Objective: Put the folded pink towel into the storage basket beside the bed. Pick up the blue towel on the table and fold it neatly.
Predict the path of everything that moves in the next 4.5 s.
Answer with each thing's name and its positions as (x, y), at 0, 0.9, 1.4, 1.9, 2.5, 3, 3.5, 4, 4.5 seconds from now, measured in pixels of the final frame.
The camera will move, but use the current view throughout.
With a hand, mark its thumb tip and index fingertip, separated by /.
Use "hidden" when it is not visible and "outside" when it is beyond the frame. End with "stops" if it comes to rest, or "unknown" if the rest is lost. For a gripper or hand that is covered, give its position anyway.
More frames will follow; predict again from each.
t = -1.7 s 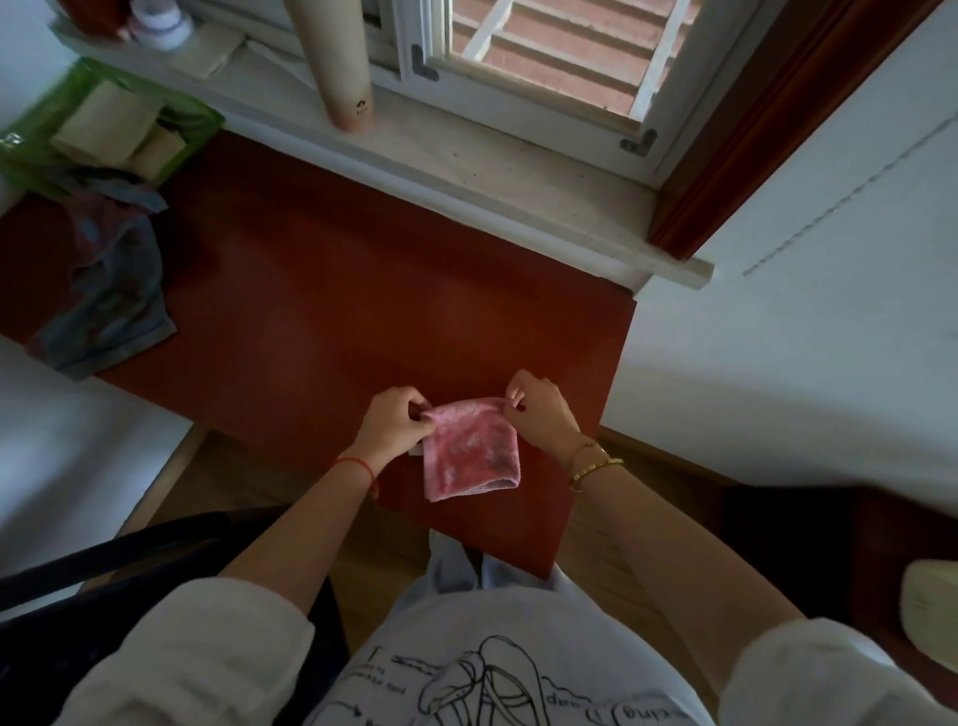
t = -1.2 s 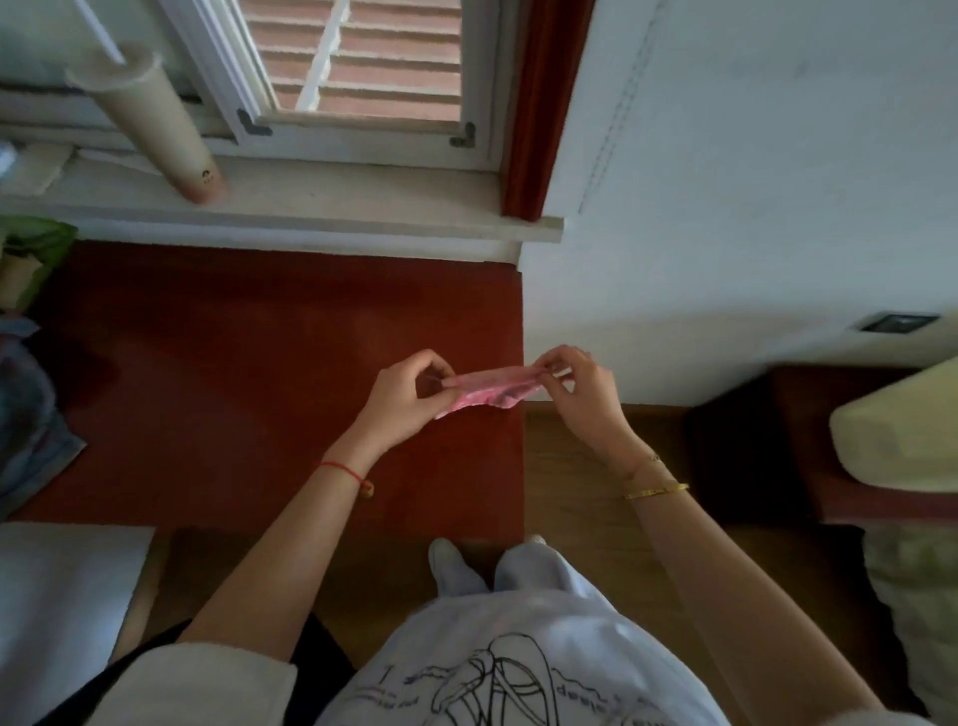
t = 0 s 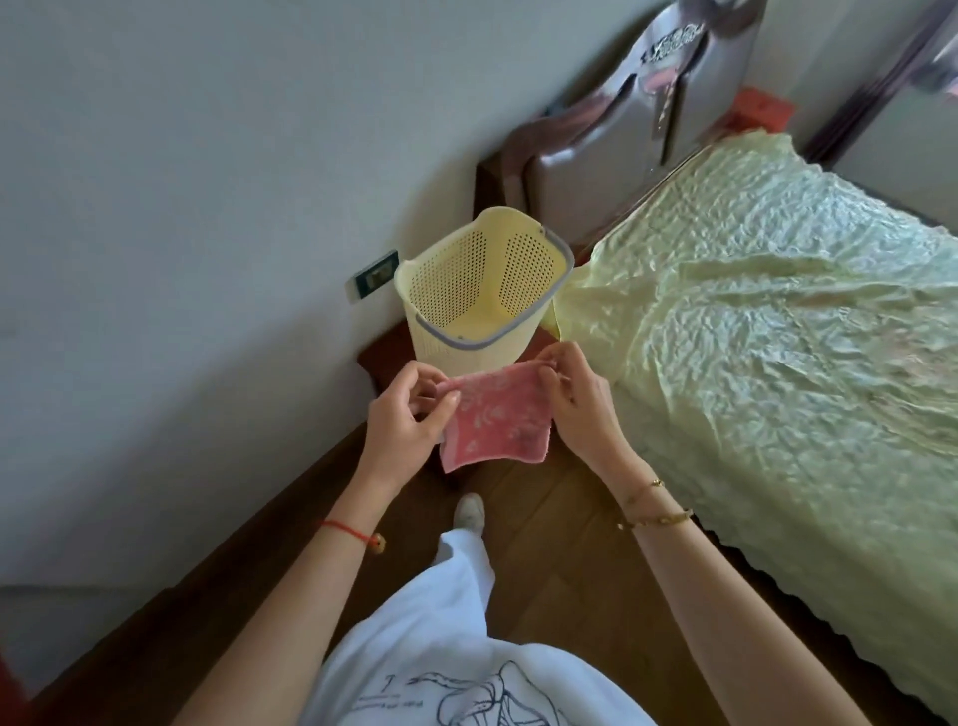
pink towel: (497, 416) (492, 256) (490, 314) (487, 328) (509, 284) hidden hidden hidden hidden
left hand: (457, 392)/(446, 388) (467, 242)/(451, 253) (464, 312)/(468, 317) (471, 338)/(457, 338) (459, 282)/(450, 284) (450, 411)/(436, 404) outside outside unknown
right hand: (549, 367)/(540, 361) (507, 239)/(511, 220) (504, 298)/(492, 294) (500, 318)/(491, 309) (480, 268)/(470, 276) (440, 326)/(439, 334) (260, 705)/outside outside unknown

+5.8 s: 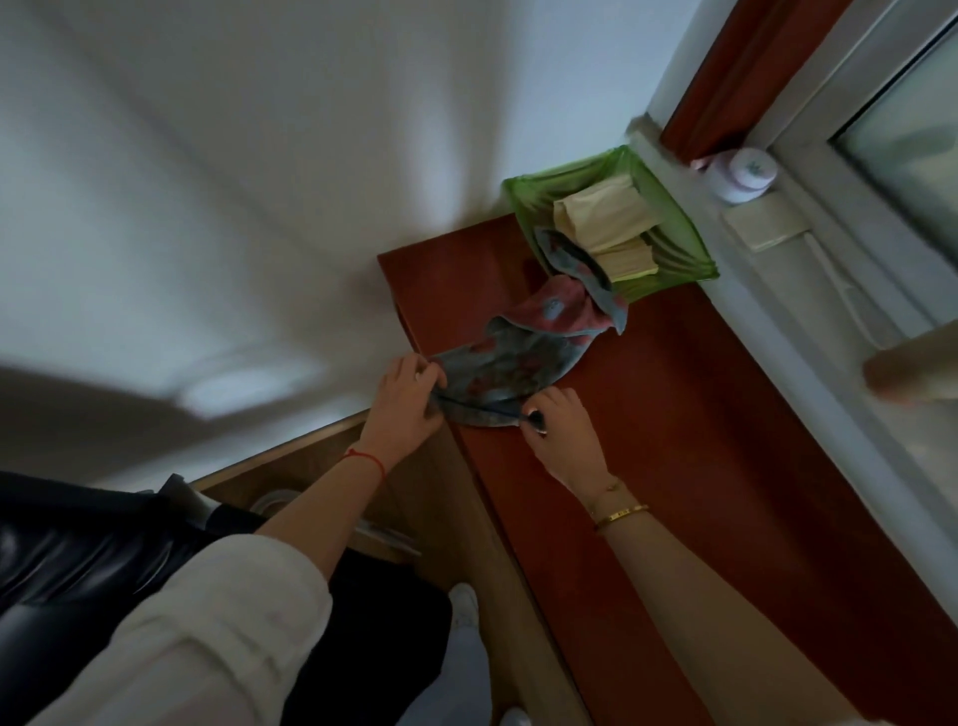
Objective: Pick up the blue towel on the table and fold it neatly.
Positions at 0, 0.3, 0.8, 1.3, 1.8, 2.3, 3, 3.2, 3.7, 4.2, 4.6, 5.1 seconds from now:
blue towel with pink dots: (524, 344) (543, 332) (639, 396) outside outside outside outside outside outside (763, 703) outside outside
left hand: (434, 414)/(438, 389) (443, 386)/(450, 378) (552, 341)/(552, 326) unknown
right hand: (525, 424)/(526, 416) (536, 390)/(540, 394) (888, 383)/(881, 372) unknown

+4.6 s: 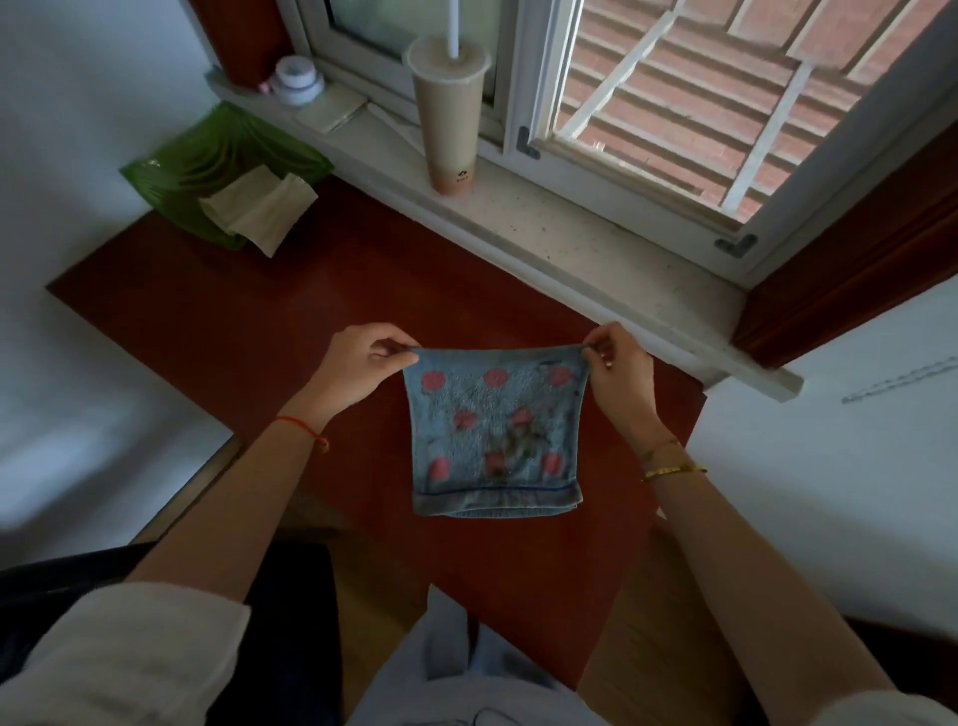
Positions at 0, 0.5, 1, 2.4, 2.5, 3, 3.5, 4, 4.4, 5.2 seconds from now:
blue towel with pink dots: (495, 431) (513, 393) (509, 502) (496, 502) (493, 500) (493, 489) (507, 440) (519, 525) (513, 524) (511, 513)
left hand: (413, 357)/(418, 349) (390, 370)/(395, 357) (404, 413)/(409, 406) (433, 527)/(408, 513) (434, 528)/(414, 516) (435, 492)/(426, 480) (463, 422)/(465, 400) (472, 465)/(480, 442) (472, 503)/(479, 477) (484, 519)/(456, 502)
right hand: (592, 351)/(586, 347) (658, 362)/(659, 356) (631, 412)/(633, 412) (447, 455)/(439, 441) (442, 456)/(434, 439) (459, 423)/(466, 422) (578, 415)/(570, 395) (565, 449)/(565, 438) (562, 490)/(550, 481) (540, 483)/(552, 478)

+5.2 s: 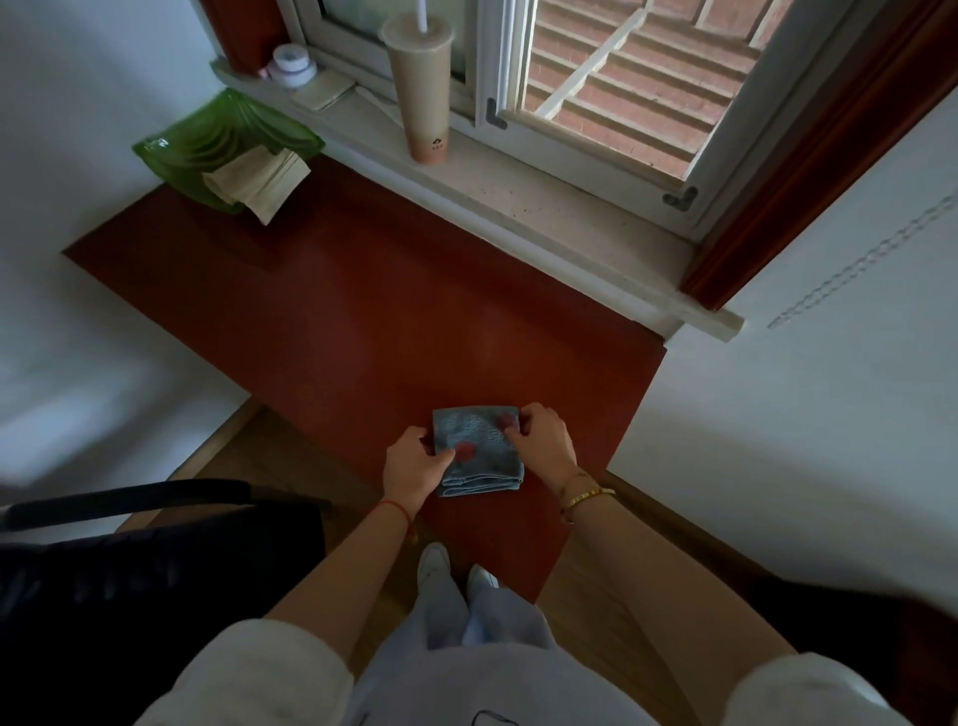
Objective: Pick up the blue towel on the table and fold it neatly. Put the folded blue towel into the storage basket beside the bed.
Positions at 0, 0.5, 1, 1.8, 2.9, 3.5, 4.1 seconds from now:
blue towel with pink dots: (479, 448) (481, 446) (563, 452) outside outside outside outside
left hand: (453, 450)/(429, 438) (452, 453)/(439, 431) (524, 446)/(531, 404) outside outside outside outside
right hand: (506, 420)/(519, 419) (507, 432)/(522, 418) (608, 466)/(631, 456) outside outside outside outside

